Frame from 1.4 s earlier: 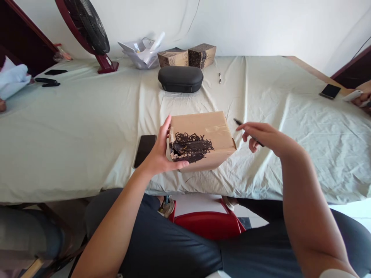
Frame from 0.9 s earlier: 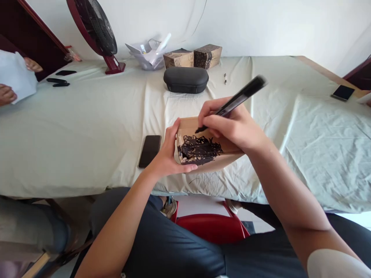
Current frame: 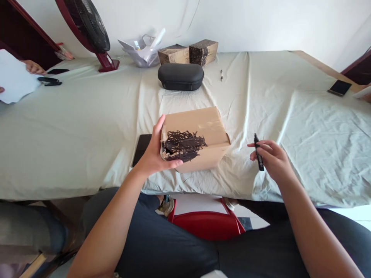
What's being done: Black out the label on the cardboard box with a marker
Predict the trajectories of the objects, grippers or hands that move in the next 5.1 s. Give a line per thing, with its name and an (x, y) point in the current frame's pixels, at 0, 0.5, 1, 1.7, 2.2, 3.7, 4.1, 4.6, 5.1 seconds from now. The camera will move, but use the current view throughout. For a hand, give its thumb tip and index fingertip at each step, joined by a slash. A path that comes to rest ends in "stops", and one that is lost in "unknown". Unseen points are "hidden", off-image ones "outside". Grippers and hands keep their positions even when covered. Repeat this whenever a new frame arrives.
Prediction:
large cardboard box with black scribbles: (194, 139) (192, 140) (192, 140) (192, 141) (192, 141) (193, 125) (211, 128) (225, 129) (202, 155)
black marker: (259, 152) (237, 142) (237, 139) (242, 144) stops
left hand: (182, 167)/(163, 115) (182, 166)/(162, 115) (180, 158)/(162, 112) (181, 157)/(164, 111) (180, 156)/(163, 111) (168, 152)/(141, 110) unknown
right hand: (257, 145)/(257, 143) (239, 145)/(232, 139) (235, 142)/(229, 136) (221, 137)/(219, 135) (222, 136)/(220, 135) unknown

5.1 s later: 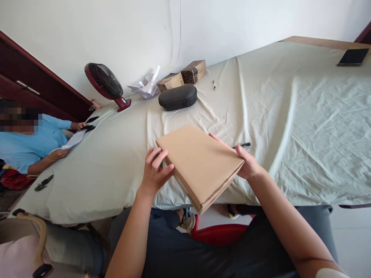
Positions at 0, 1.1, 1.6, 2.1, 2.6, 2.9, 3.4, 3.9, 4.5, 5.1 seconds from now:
large cardboard box with black scribbles: (199, 164) (199, 156) (200, 157) (194, 152) (190, 155) (193, 150) (194, 147) stops
black smartphone: (152, 167) (152, 167) (152, 167) (152, 167) (152, 167) (154, 167) (156, 166) (145, 162) (163, 164) (154, 162)
left hand: (177, 168)/(173, 161) (176, 169)/(178, 145) (170, 161)/(176, 147) (166, 171)/(164, 140) (171, 167)/(159, 137) (154, 148)/(156, 138) (163, 161)/(148, 156) (152, 158)/(142, 158) (178, 168)/(152, 148) (159, 157)/(148, 151)
right hand: (236, 144)/(207, 137) (208, 168)/(200, 148) unknown

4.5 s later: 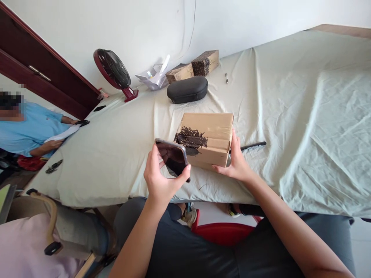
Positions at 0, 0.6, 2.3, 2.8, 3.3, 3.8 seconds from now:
large cardboard box with black scribbles: (206, 141) (203, 140) (207, 141) (209, 163) (209, 148) (189, 152)
black smartphone: (173, 158) (160, 156) hidden hidden (164, 156) hidden
left hand: (188, 164)/(162, 141) (166, 151)/(155, 144) (170, 176)/(158, 132) (184, 174)/(162, 144) (182, 171)/(172, 146) (175, 158)/(167, 137)
right hand: (210, 171)/(233, 128) (209, 169)/(231, 128) (223, 169)/(242, 122) (264, 148)/(235, 124) (247, 153)/(220, 136) (211, 180)/(221, 134)

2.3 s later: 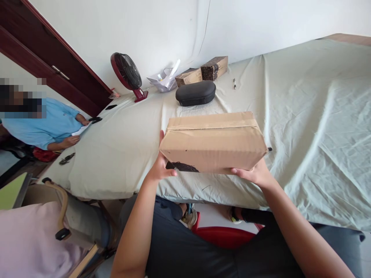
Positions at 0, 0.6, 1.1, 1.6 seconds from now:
large cardboard box with black scribbles: (213, 144) (214, 164) (214, 150) (195, 152)
left hand: (176, 174)/(167, 132) (189, 174)/(171, 143) (188, 171)/(180, 145) (182, 157)/(175, 137)
right hand: (227, 171)/(248, 127) (269, 153)/(242, 129) (252, 157)/(226, 140) (215, 181)/(228, 137)

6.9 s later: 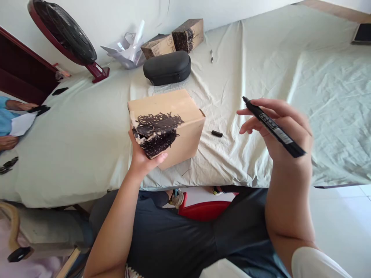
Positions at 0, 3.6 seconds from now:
black marker: (274, 127) (229, 129)
right hand: (258, 114)/(250, 106) (228, 130)/(227, 130)

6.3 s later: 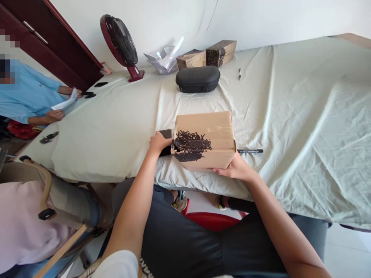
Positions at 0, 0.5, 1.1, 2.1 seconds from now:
large cardboard box with black scribbles: (209, 140) (212, 141) (215, 140) (205, 131)
black smartphone: (165, 142) (151, 145) (75, 165) (154, 139)

